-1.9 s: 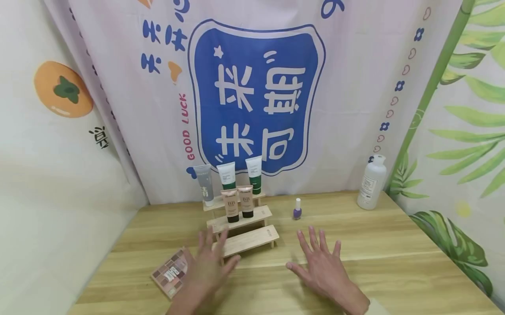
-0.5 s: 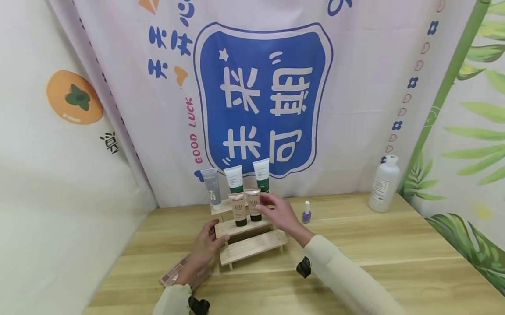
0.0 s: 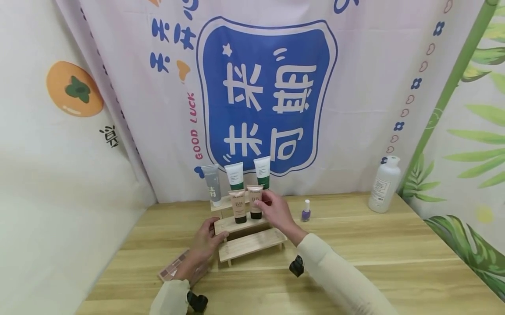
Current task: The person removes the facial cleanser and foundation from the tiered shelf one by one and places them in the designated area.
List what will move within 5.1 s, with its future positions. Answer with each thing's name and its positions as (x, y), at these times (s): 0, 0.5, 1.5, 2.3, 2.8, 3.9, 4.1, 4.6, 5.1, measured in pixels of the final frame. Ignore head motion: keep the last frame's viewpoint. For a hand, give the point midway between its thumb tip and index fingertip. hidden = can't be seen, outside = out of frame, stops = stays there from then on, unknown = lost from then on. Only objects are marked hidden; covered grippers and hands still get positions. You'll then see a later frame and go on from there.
beige BB cream tube with black cap: (256, 201) (259, 228) (242, 290) stops
beige BB cream tube with black cap: (239, 207) (239, 207) (239, 207) (239, 207) (239, 207) (240, 210) (246, 222) (263, 276) (262, 285)
right hand: (249, 198) (251, 224) (235, 289) (239, 274) (245, 201) (233, 211) (237, 223) (255, 277) (256, 285)

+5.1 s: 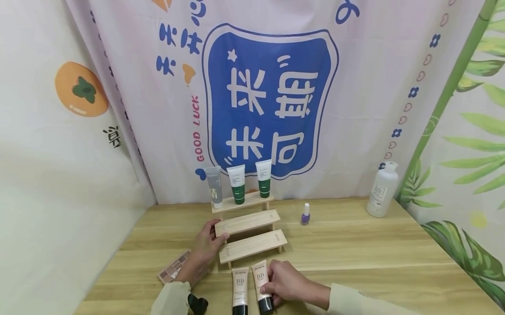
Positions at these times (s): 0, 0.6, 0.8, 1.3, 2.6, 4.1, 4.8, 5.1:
white and green cleanser tube: (264, 179) (264, 179) (264, 179) (264, 179) (264, 179) (290, 288) (280, 286) (279, 283)
right hand: (257, 286) (254, 285) (252, 286) (253, 292) (268, 175) (278, 272) (270, 272) (269, 270)

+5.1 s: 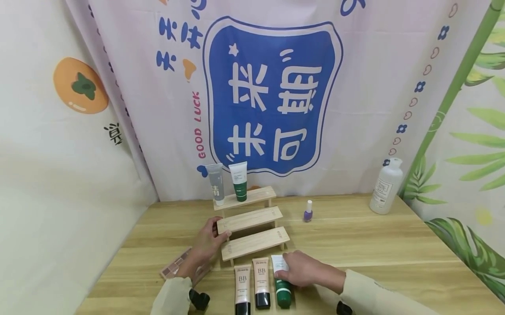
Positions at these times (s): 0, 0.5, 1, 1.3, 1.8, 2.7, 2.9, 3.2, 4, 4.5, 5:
white and green cleanser tube: (239, 181) (239, 181) (239, 181) (240, 181) (242, 183) (305, 256) (306, 269) (301, 270) stops
right hand: (272, 268) (274, 253) (246, 189) (235, 182) (234, 184) (297, 244) (294, 262) (290, 265) (289, 264) (292, 249) (256, 205)

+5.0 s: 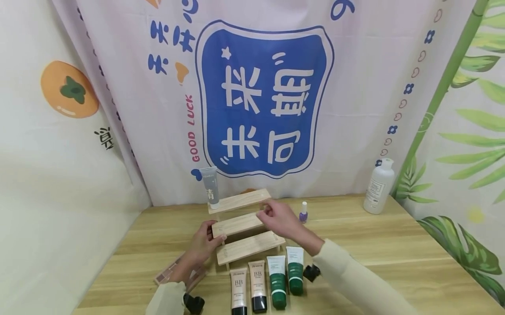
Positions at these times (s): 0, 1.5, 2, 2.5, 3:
translucent gray tube with white cap: (211, 186) (224, 179) (285, 212) (316, 238) hidden
right hand: (250, 208) (221, 184) (280, 213) (310, 239) unknown

